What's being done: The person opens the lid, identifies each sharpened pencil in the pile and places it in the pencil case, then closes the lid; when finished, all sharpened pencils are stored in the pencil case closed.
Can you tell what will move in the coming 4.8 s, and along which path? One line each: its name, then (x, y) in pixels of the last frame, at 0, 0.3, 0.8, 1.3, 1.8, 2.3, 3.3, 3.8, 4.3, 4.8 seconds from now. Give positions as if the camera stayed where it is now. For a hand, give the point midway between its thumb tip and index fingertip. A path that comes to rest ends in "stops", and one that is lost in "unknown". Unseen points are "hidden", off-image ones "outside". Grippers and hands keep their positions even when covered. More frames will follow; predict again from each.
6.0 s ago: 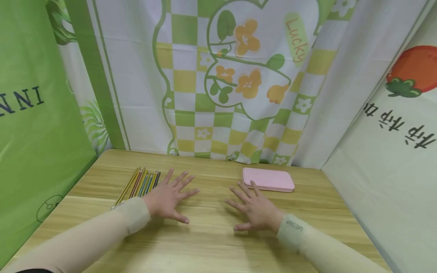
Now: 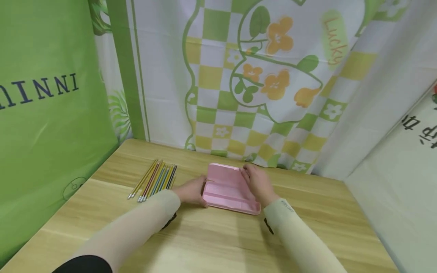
pink pencil case: (230, 193) (232, 193) (233, 194) (228, 187) (225, 185) stops
left hand: (212, 192) (213, 196) (211, 199) (206, 196) (204, 195) (203, 195) (189, 175) (167, 166) (175, 179) (175, 185)
right hand: (244, 169) (246, 165) (248, 165) (256, 187) (248, 196) stops

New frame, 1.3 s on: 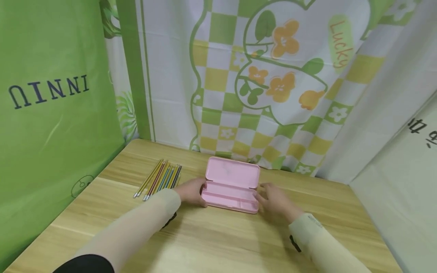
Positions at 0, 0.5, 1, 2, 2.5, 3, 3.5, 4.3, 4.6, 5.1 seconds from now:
left hand: (210, 196) (208, 196) (207, 196) (193, 176) (172, 166) (179, 179) (180, 186) (184, 181) (184, 180) (201, 169)
right hand: (260, 189) (252, 197) stops

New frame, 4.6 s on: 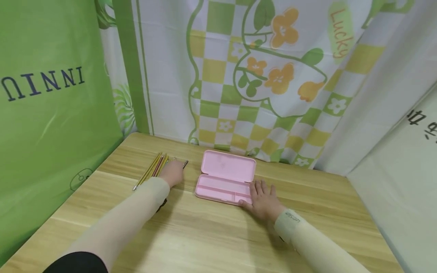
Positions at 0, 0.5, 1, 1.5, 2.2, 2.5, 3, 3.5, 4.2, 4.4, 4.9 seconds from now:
yellow pencil: hidden (192, 172) (202, 171) (205, 177) (221, 177) (224, 181) (225, 186) (225, 187) stops
left hand: (183, 173) (200, 162) (210, 163) (215, 170) (226, 176) (227, 181) (230, 186) (230, 186) (200, 162) (188, 158) (170, 163)

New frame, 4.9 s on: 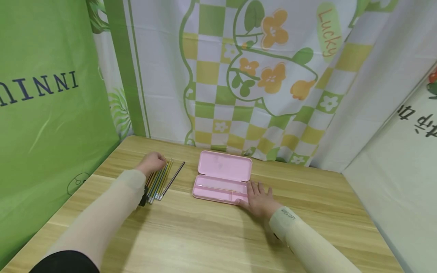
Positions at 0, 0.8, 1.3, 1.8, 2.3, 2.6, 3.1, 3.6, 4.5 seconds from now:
yellow pencil: (165, 178) (165, 177) (166, 177) (169, 165) (179, 165) (190, 164) (208, 174) (223, 181) (218, 186)
left hand: (167, 164) (171, 172) (174, 170) (177, 161) (189, 156) (200, 158) (215, 171) (226, 181) (230, 178)

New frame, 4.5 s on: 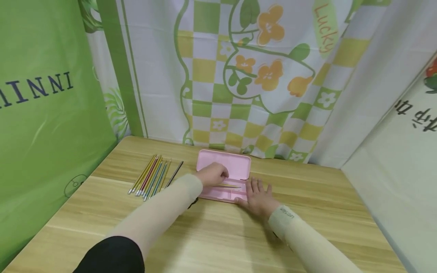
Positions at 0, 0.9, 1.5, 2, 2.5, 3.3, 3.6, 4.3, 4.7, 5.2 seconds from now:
yellow pencil: (163, 178) (163, 178) (163, 178) (163, 178) (163, 175) (165, 171) (175, 164) (201, 168) (213, 175) (222, 182)
left hand: (228, 176) (187, 155) (174, 160) (170, 168) (169, 172) (173, 167) (183, 159) (211, 166) (222, 174) (226, 182)

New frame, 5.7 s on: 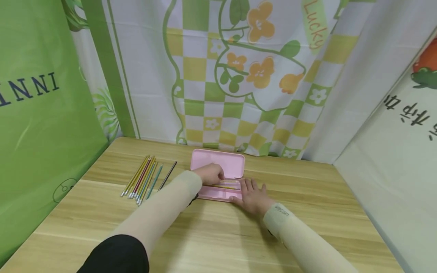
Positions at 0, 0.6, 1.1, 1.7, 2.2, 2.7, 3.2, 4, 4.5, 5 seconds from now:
blue pencil: (155, 180) (155, 180) (155, 180) (155, 180) (155, 180) (155, 180) (155, 180) (148, 177) (148, 170) (168, 164)
left hand: (223, 180) (213, 174) (202, 173) (194, 169) (173, 158) (160, 166) (160, 174) (160, 172) (166, 158) (187, 153)

